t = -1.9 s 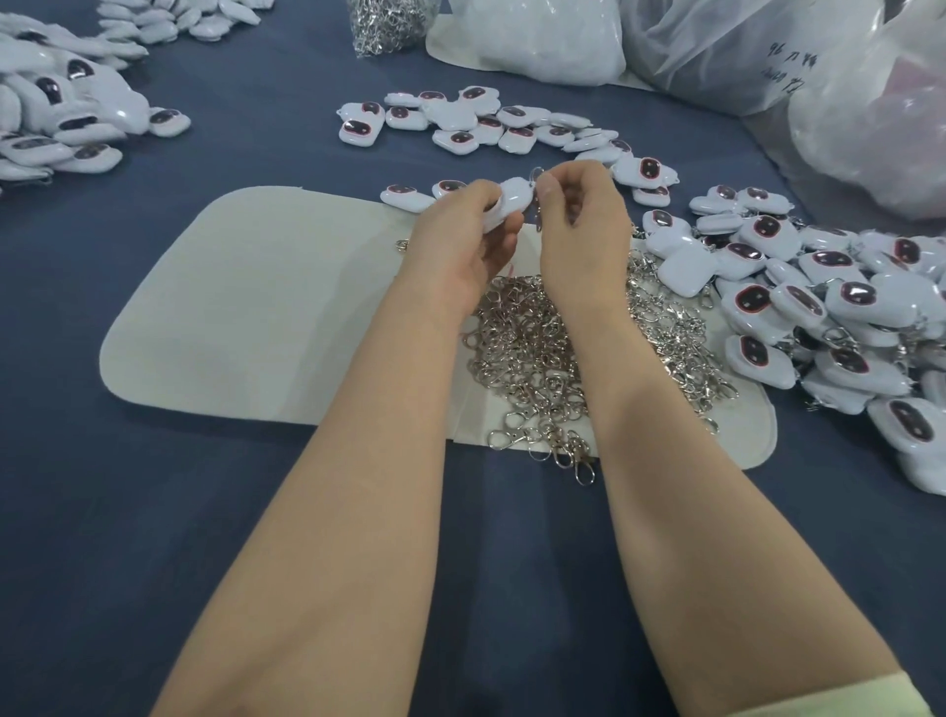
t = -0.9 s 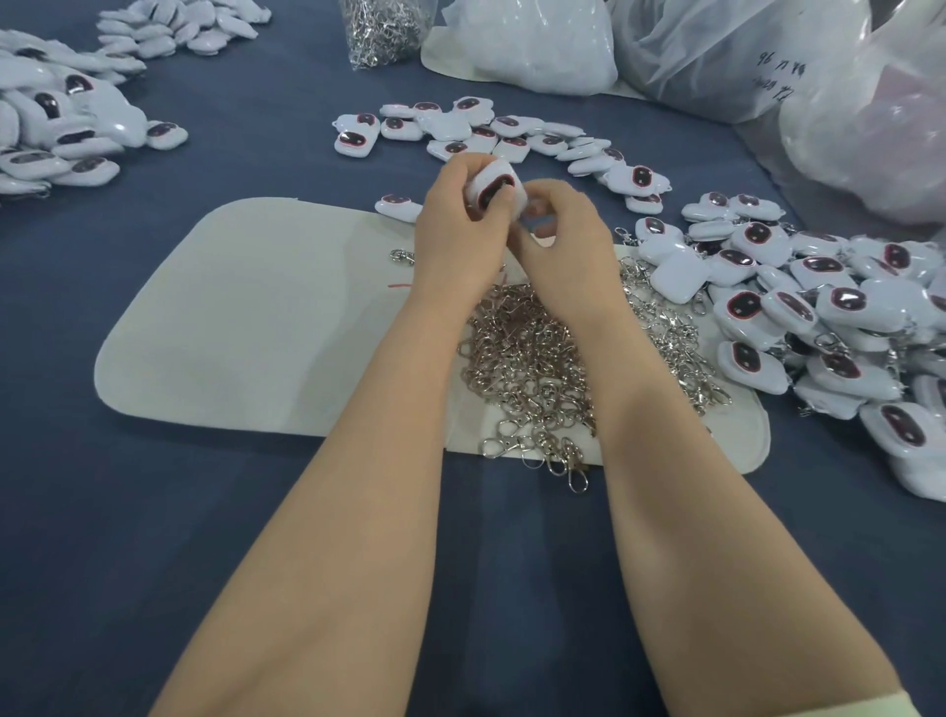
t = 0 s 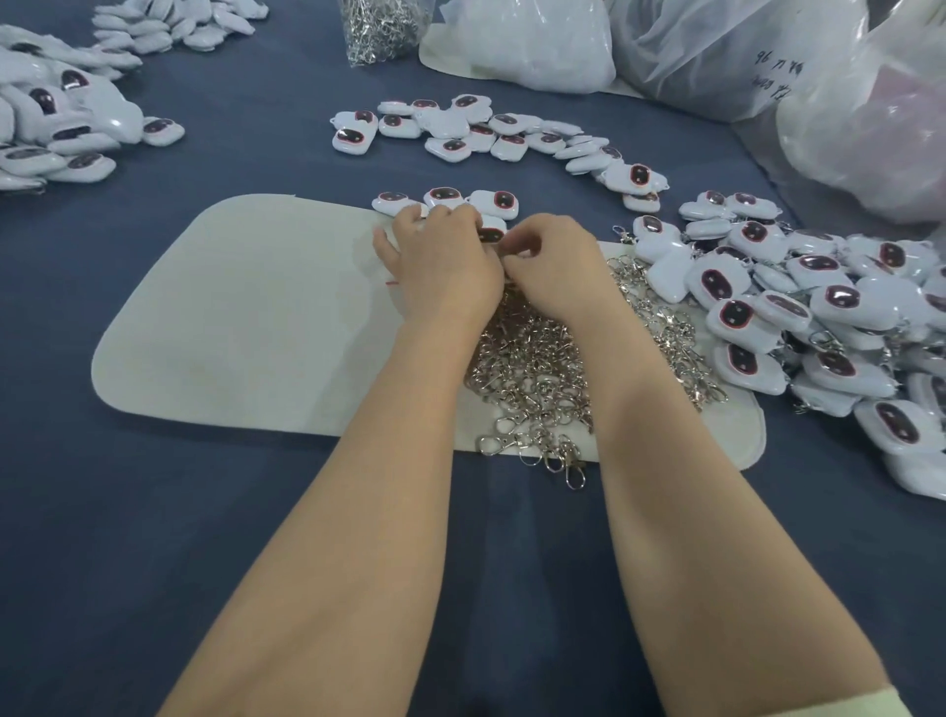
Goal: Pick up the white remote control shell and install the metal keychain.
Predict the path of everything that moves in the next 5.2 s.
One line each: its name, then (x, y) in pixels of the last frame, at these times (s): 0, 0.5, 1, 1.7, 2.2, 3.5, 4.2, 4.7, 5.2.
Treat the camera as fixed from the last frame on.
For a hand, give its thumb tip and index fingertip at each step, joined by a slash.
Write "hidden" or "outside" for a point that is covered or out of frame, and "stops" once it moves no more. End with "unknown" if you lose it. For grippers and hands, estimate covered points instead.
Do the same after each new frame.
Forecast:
white remote shell with dark oval panel: (489, 232) (481, 219) (436, 178) (491, 210) (477, 192) (478, 177) stops
metal keychain clasp: hidden hidden (485, 267) (528, 193) (506, 196) (516, 203) stops
left hand: (470, 238)/(475, 217) (468, 222)/(463, 200) (430, 195)/(419, 186) (488, 207)/(515, 183) (493, 201)/(501, 204) stops
right hand: (510, 255)/(499, 246) (524, 232)/(502, 210) (482, 257)/(488, 262) (543, 208)/(538, 184) (523, 224)/(515, 209) (522, 210)/(526, 198) (520, 211)/(522, 199) stops

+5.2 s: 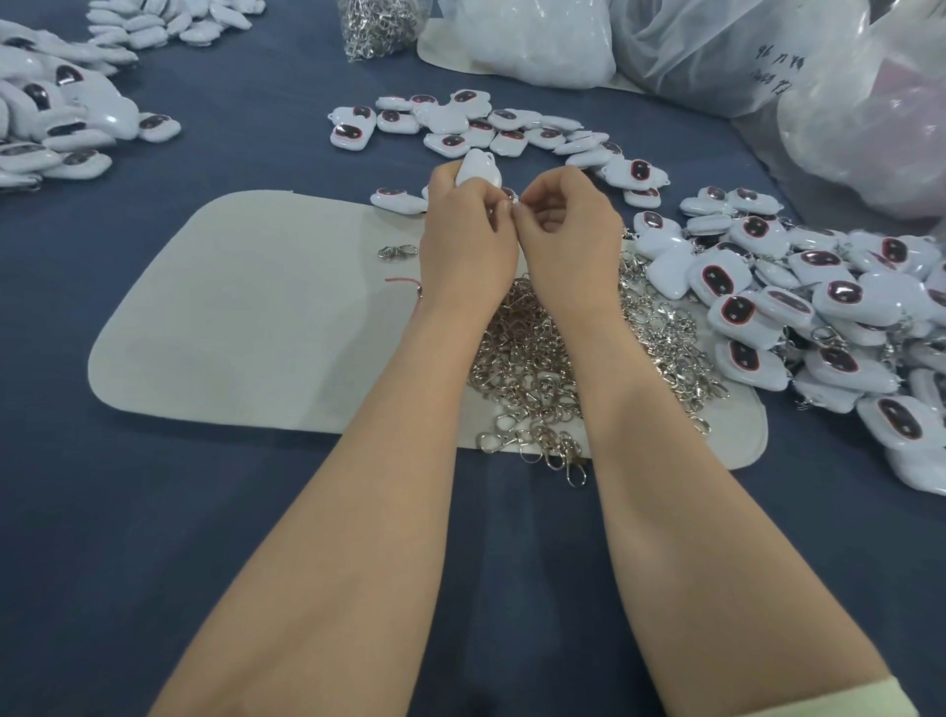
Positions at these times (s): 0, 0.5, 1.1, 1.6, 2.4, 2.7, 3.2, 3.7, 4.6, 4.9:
white remote shell with dark oval panel: (477, 173) (479, 174) (510, 204) (502, 191) (499, 215) (483, 208) (498, 213) (489, 211) (477, 198) (476, 199)
metal keychain clasp: (513, 201) (513, 204) (544, 217) (541, 224) (531, 229) (522, 230) (534, 220) (528, 215) (518, 210) (517, 209)
left hand: (496, 198)/(504, 200) (494, 201)/(501, 204) (529, 206)/(508, 183) (485, 158)/(510, 179) (506, 196)/(491, 189) (490, 193)/(474, 187) (502, 201)/(504, 176) (515, 214)/(518, 215) (503, 205)/(506, 207) (503, 203)/(506, 207)
right hand: (522, 208)/(522, 199) (520, 215)/(518, 209) (558, 213)/(557, 204) (555, 214)/(555, 206) (546, 218)/(541, 207) (541, 225)/(522, 216) (547, 213)/(549, 202) (539, 211)/(536, 203) (524, 211)/(527, 203) (525, 212)/(530, 203)

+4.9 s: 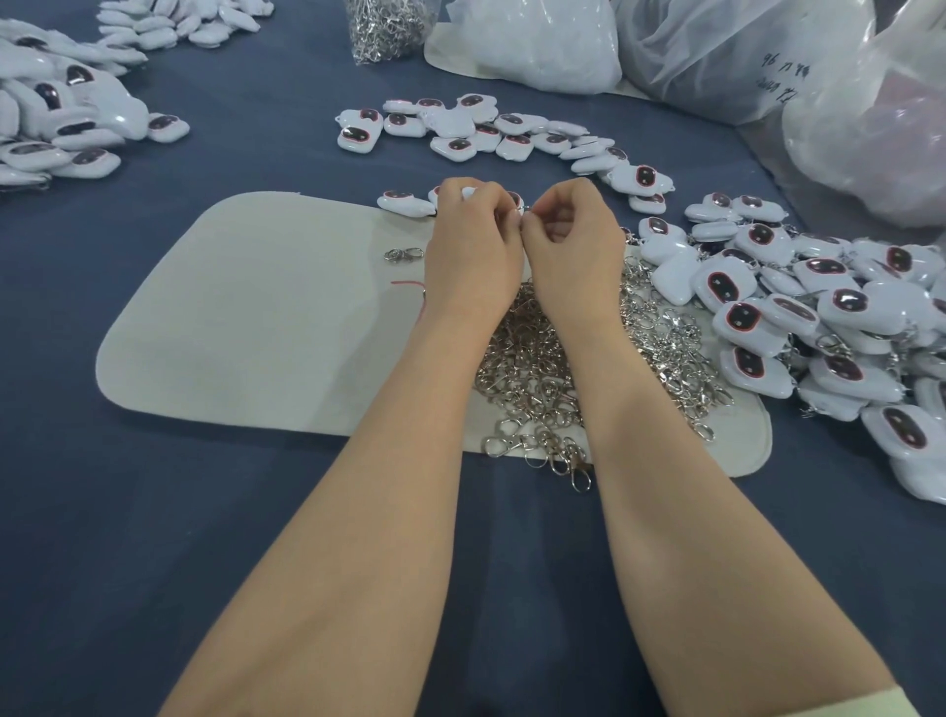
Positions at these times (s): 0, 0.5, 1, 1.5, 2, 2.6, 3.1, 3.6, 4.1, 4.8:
white remote shell with dark oval panel: (482, 204) (481, 203) (480, 203) (490, 212) (504, 210) (504, 211) (502, 210) (497, 206) (489, 199) (498, 202)
metal keychain clasp: (523, 214) (524, 213) (520, 216) (529, 215) (537, 224) (536, 226) (528, 232) (528, 214) (534, 202) (535, 196)
left hand: (509, 208)/(512, 212) (510, 209)/(513, 213) (505, 209)/(507, 214) (512, 210)/(520, 213) (525, 215)/(502, 190) (524, 215)/(510, 188) (521, 211)/(512, 181) (497, 207)/(490, 196) (492, 193)/(480, 175) (494, 197)/(498, 191)
right hand: (531, 217)/(537, 209) (531, 217)/(537, 207) (527, 221)/(528, 212) (538, 220)/(540, 211) (550, 219)/(550, 210) (552, 218)/(548, 212) (546, 224)/(538, 219) (539, 206)/(535, 195) stops

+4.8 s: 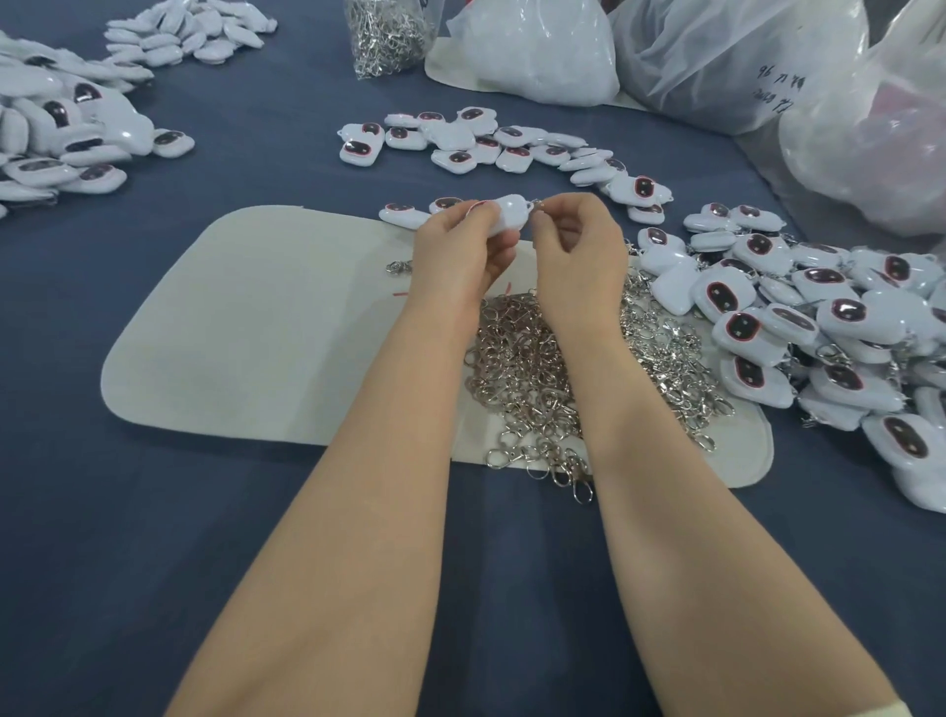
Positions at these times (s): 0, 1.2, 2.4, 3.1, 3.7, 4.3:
white remote shell with dark oval panel: (498, 214) (500, 208) (499, 210) (697, 256) stops
metal keychain clasp: (535, 210) (528, 218) (533, 269) hidden hidden hidden
left hand: (494, 210)/(498, 205) (493, 203)/(496, 202) (493, 201)/(477, 189) (416, 205)/(420, 193) (449, 219)/(458, 208) (450, 218)/(458, 209)
right hand: (541, 214)/(539, 208) (536, 214)/(526, 211) (518, 219)/(509, 235) (518, 231)/(507, 194) (495, 245)/(497, 220) (485, 231)/(488, 198)

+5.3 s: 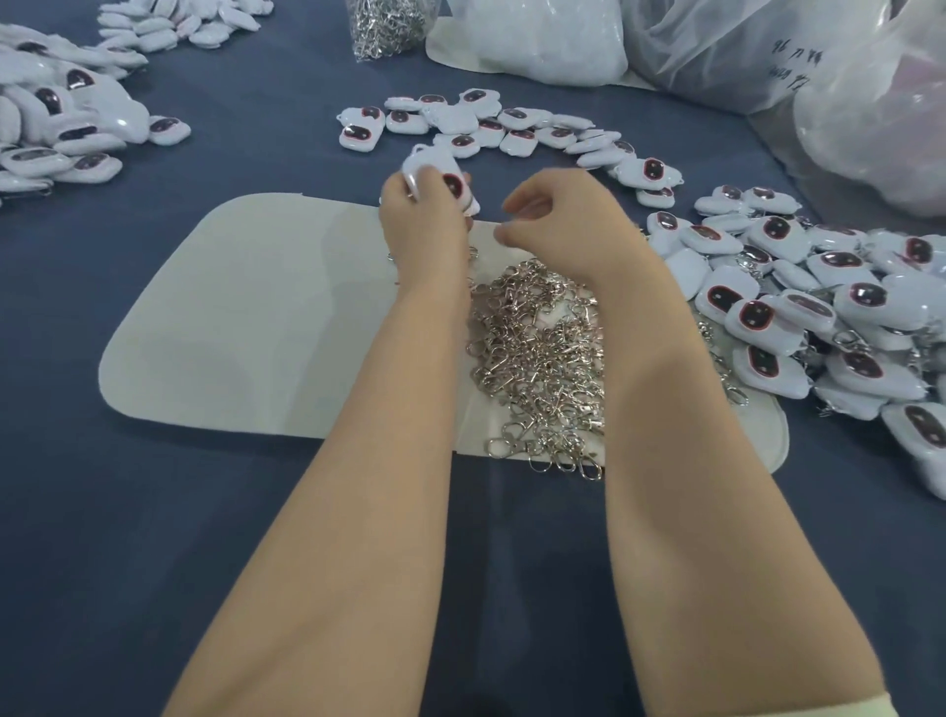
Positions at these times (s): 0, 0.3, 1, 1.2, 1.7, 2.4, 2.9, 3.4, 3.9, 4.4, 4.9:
white remote shell with dark oval panel: (438, 176) (419, 184) (478, 193) (483, 190) (465, 178) (463, 178) (464, 179) (472, 180) (469, 188) stops
metal keychain clasp: hidden (468, 267) (547, 169) (532, 167) (500, 195) (505, 199) (515, 199) (507, 204) stops
left hand: (425, 185)/(442, 174) (414, 190)/(419, 184) (500, 197)/(525, 188) (535, 191)/(532, 198) (499, 194)/(505, 201) (490, 199)/(495, 203) (498, 199)/(504, 202) (500, 204)/(505, 205) (502, 197)/(507, 209) (491, 197)/(499, 208) (492, 200)/(497, 208)
right hand: (497, 224)/(499, 204) (468, 261)/(452, 250) (546, 196)/(550, 159) (533, 203)/(534, 182) (550, 204)/(536, 165) (513, 199)/(500, 198) (524, 201)/(507, 214) (515, 208)/(510, 195) (528, 199)/(521, 188) (520, 202)/(520, 191) (518, 209)/(516, 198)

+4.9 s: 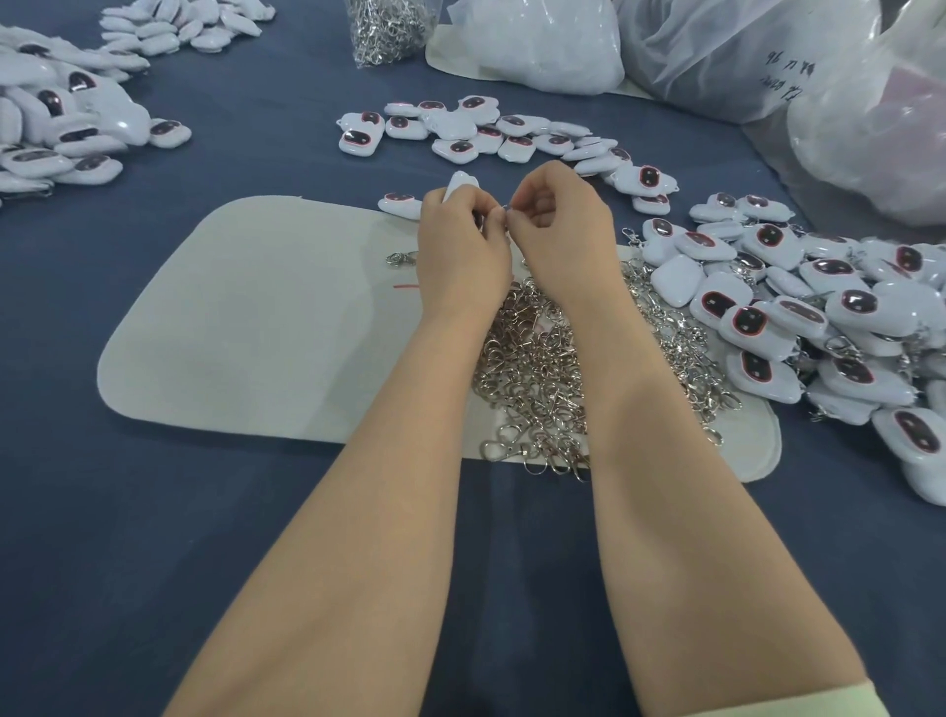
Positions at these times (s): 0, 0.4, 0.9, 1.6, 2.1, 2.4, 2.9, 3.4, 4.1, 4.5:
white remote shell with dark oval panel: (463, 191) (460, 191) (457, 193) (501, 217) (497, 218) (496, 218) (498, 218) (480, 216) (493, 211) (477, 201)
metal keychain clasp: (503, 211) (502, 213) (498, 214) (532, 220) (526, 223) (525, 222) (521, 229) (510, 234) (524, 220) (516, 235)
left hand: (490, 206)/(495, 213) (486, 205)/(492, 212) (484, 205)/(492, 211) (512, 217)/(497, 195) (509, 211)/(493, 193) (508, 212)/(492, 194) (509, 211)/(500, 194) (487, 208)/(484, 198) (485, 203)/(486, 206) (483, 186)/(487, 173)
right hand: (515, 214)/(513, 203) (511, 217)/(508, 207) (508, 216)/(505, 209) (546, 222)/(538, 209) (543, 220)/(531, 211) (541, 220)/(530, 211) (539, 229)/(524, 227) (529, 229)/(509, 220) (530, 196)/(519, 190) (526, 202)/(511, 208)

